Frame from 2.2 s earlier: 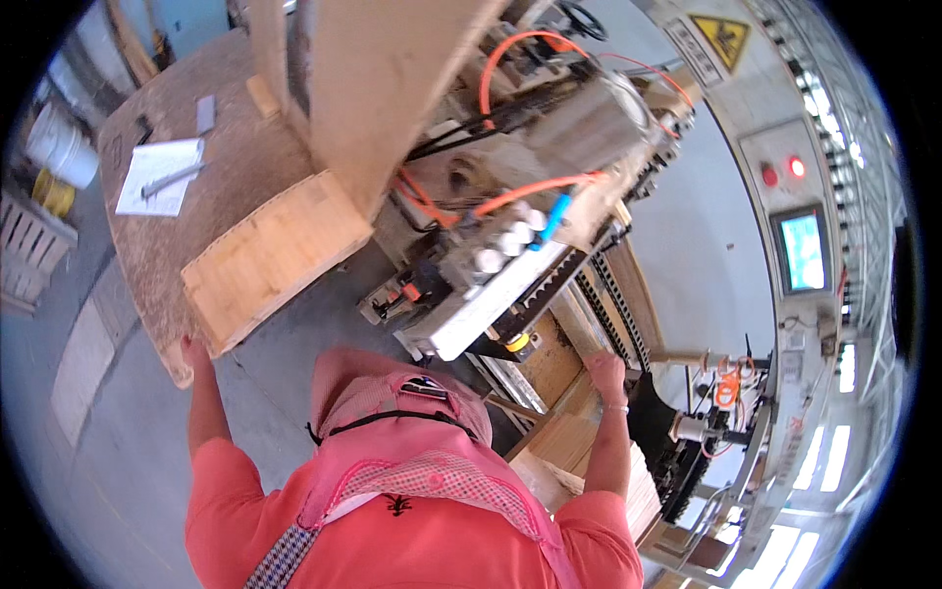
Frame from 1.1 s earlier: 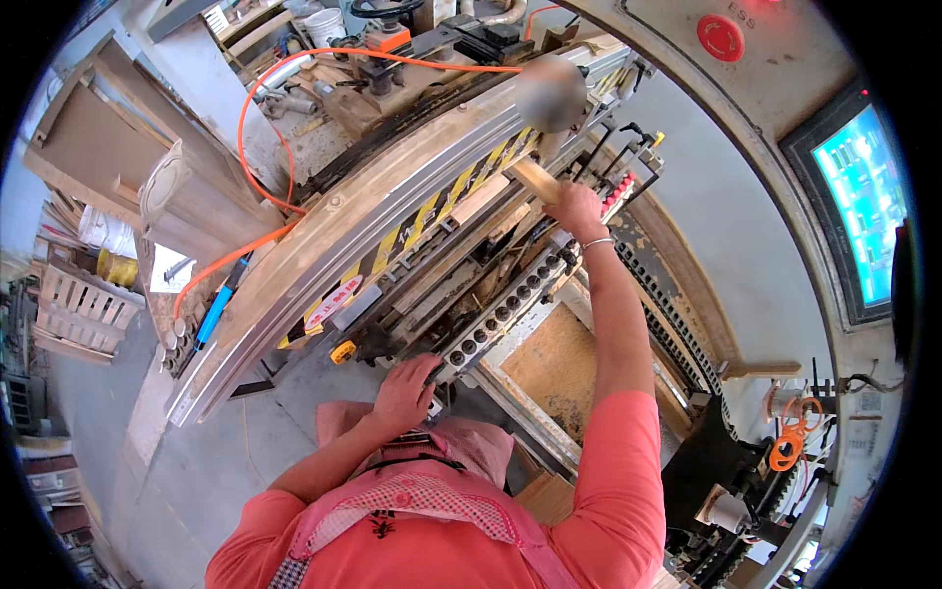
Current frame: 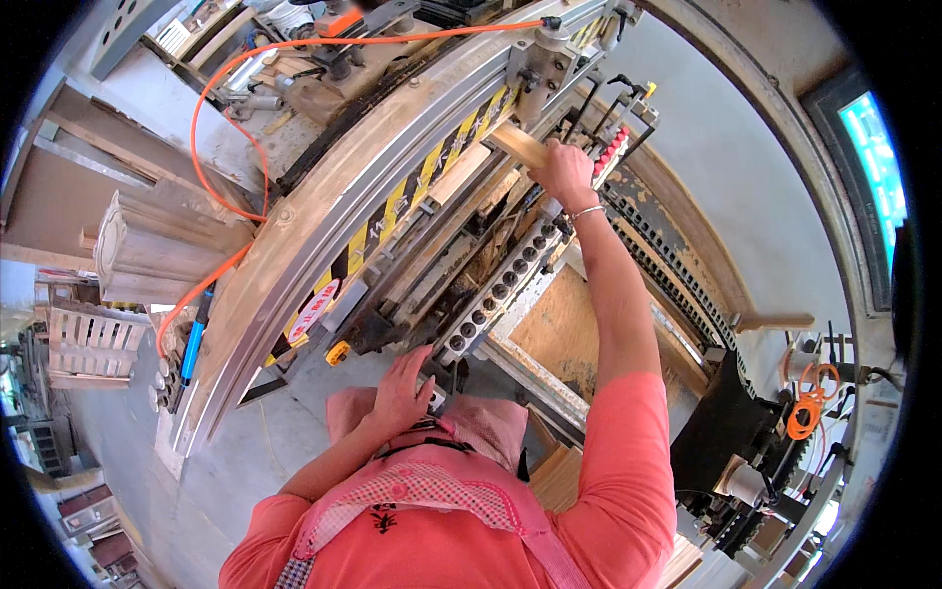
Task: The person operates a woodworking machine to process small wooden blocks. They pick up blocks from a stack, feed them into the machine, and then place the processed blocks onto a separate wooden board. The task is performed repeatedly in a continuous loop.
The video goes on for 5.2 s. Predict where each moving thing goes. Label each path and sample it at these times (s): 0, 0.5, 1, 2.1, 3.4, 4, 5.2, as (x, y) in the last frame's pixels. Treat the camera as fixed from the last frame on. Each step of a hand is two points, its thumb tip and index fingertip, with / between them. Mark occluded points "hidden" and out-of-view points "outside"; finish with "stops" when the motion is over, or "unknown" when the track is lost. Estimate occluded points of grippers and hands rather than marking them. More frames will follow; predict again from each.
small wooden block: (520, 146) (518, 143) (517, 143) (518, 143) (529, 174) stops
left hand: (430, 381)/(428, 348) (429, 378)/(424, 345) (429, 378)/(424, 345) (434, 380)/(425, 343) (461, 531)/(479, 537) outside (412, 446)/(431, 427)
right hand: (534, 171)/(552, 156) (527, 168)/(549, 157) (525, 166)/(549, 156) (523, 164)/(545, 158) (552, 510)/(557, 508) outside outside

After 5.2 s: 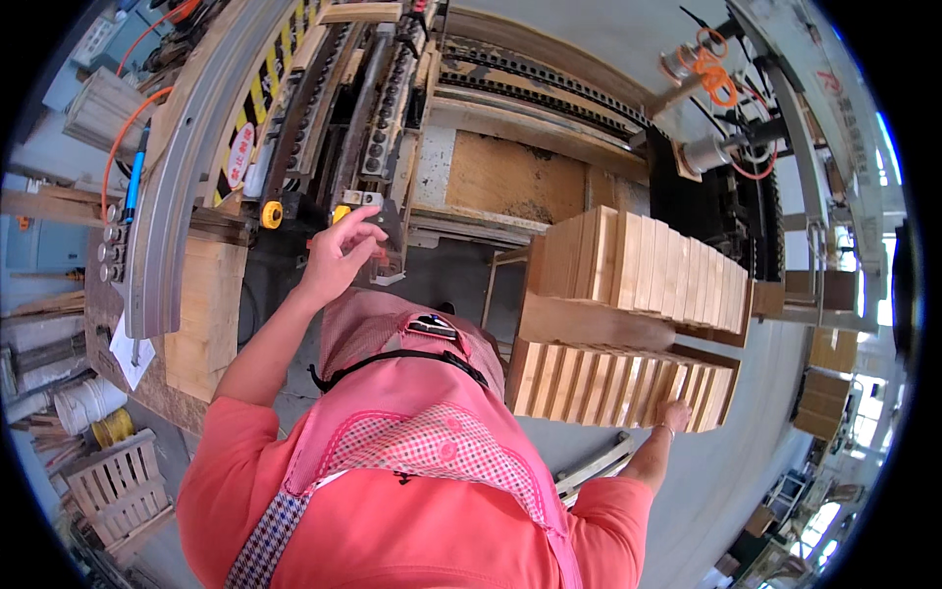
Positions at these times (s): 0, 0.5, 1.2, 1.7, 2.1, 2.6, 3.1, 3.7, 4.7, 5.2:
small wooden block: (361, 12) (361, 12) (361, 8) (366, 5) (359, 94) (359, 162) (377, 172) (375, 182) (379, 179) (313, 203)
small wooden block: (674, 390) (701, 272) (357, 17) (362, 12) (343, 99) (355, 14) (355, 18) (349, 18) stops
left hand: (373, 243)/(378, 210) (368, 187)/(375, 175) (378, 216)/(386, 198) (362, 160)/(357, 142) (387, 120)/(373, 104) (390, 177)/(370, 150) (400, 191)/(385, 160) (397, 193)/(380, 165) (399, 185)/(381, 160) (331, 196)/(317, 188)
right hand: (668, 407)/(682, 405) (691, 300)/(712, 287) (386, 25)/(392, 13) (396, 23)/(401, 12) (399, 106)/(390, 87) (383, 32)/(389, 18) (380, 33)/(386, 20) (366, 35)/(380, 22) (355, 35)/(370, 22) (355, 31)/(372, 18)

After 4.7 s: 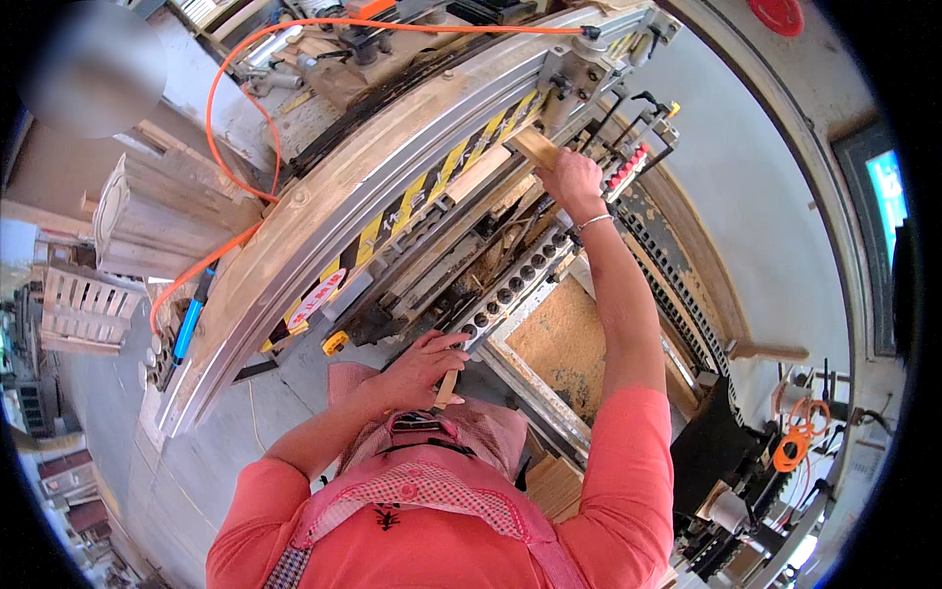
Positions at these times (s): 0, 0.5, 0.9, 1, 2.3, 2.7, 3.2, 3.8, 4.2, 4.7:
small wooden block: (446, 389) (375, 391) (284, 404) (266, 399) (230, 340) (208, 346) hidden hidden hidden hidden
small wooden block: (539, 150) (541, 146) (546, 146) (560, 149) hidden (573, 183) (558, 170) (540, 152) (534, 157) (533, 157)
left hand: (460, 400)/(462, 368) (388, 409)/(383, 376) (273, 407)/(275, 397) (252, 408)/(255, 399) (221, 342)/(229, 336) (193, 348)/(193, 341) (392, 379)/(393, 353) (417, 374)/(415, 346) stops
right hand: (537, 171)/(562, 164) (539, 165)/(566, 158) (544, 160)/(573, 150) (553, 159)/(579, 141) (549, 421)/(566, 416) (571, 407)/(579, 403) (583, 217)/(596, 202) (557, 184)/(568, 171) (551, 190)/(568, 181) (546, 186)/(565, 176)

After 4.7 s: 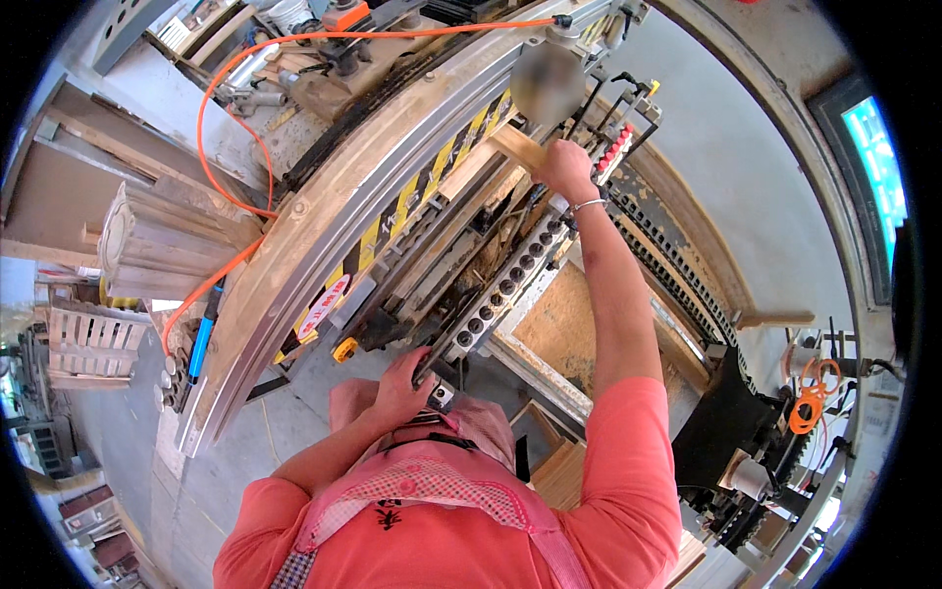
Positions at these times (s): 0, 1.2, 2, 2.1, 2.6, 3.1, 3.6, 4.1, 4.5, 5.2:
small wooden block: (520, 149) (517, 148) (541, 154) (541, 154) (541, 154) (541, 154) (541, 154) (541, 154) (541, 154) (527, 143)
small wooden block: hidden hidden hidden hidden hidden outside outside outside (609, 357) (520, 153)
left hand: (431, 376)/(427, 350) (431, 378)/(427, 350) (421, 360)/(424, 331) (422, 355)/(425, 325) (426, 339)/(433, 311) (418, 328)/(422, 299) (417, 324)/(421, 296) (430, 342)/(434, 314) (437, 359)/(441, 329) (428, 376)/(426, 346)
right hand: (536, 176)/(553, 164) (535, 173)/(546, 163) (531, 236)/(557, 224) (531, 326)/(554, 318) (533, 556)/(536, 557) outside outside outside (608, 402)/(632, 387) (550, 176)/(559, 164)

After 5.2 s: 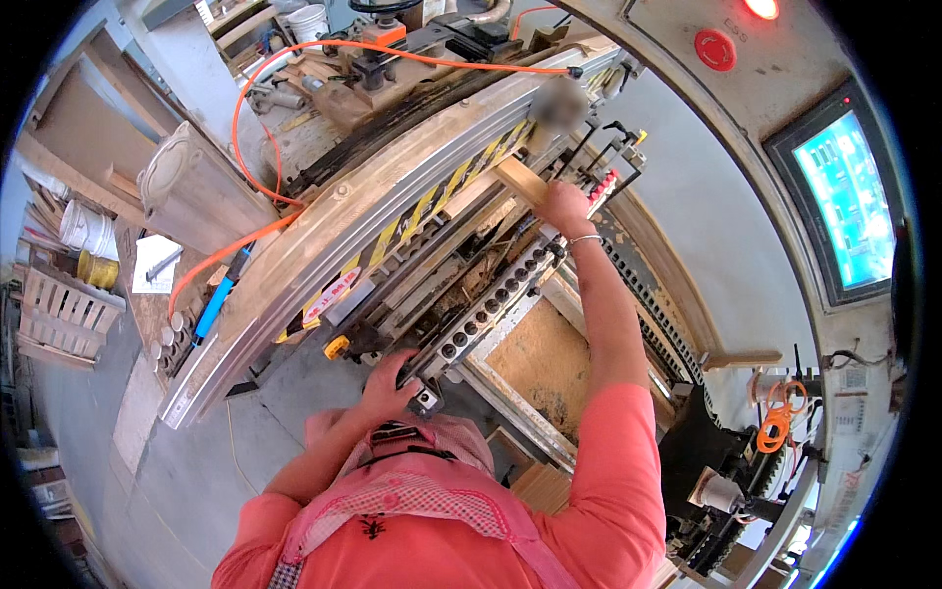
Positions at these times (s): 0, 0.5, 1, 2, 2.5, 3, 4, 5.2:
small wooden block: (527, 177) (490, 294) (407, 366) (393, 370) (395, 368) (394, 370) (395, 372) (335, 407)
small wooden block: (518, 186) (478, 306) (533, 186) (521, 183) (515, 180) (516, 181) (517, 181) (537, 179)
left hand: (414, 381)/(415, 352) (488, 333)/(485, 298) (421, 369)/(424, 354) (414, 374)/(413, 368) (414, 374)/(414, 368) (417, 373)/(415, 366) (417, 375)/(416, 367) (349, 410)/(349, 394)
right hand: (544, 209)/(553, 200) (521, 329)/(524, 298) (547, 224)/(562, 211) (532, 207)/(549, 202) (529, 205)/(544, 197) (528, 205)/(543, 197) (529, 204)/(542, 197) (539, 194)/(555, 183)

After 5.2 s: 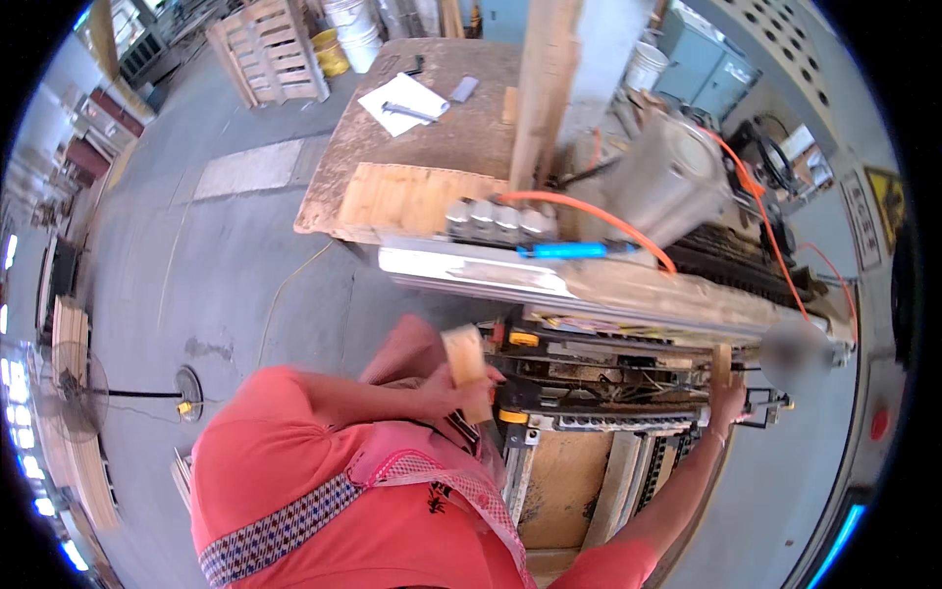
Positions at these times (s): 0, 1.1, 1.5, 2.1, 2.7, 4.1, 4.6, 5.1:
small wooden block: (468, 373) (369, 215) (368, 216) (362, 212) (367, 206) hidden hidden hidden
left hand: (482, 389)/(492, 376) (363, 202)/(366, 206) (368, 196)/(367, 188) (383, 172)/(388, 174) (384, 175)/(383, 157) (532, 418)/(553, 399) stops
right hand: (714, 380)/(728, 384) (590, 514)/(597, 513) (582, 516)/(593, 516) (565, 530)/(577, 531) (593, 521)/(597, 530) (707, 385)/(719, 391) (710, 381)/(717, 388) (708, 377)/(717, 385)

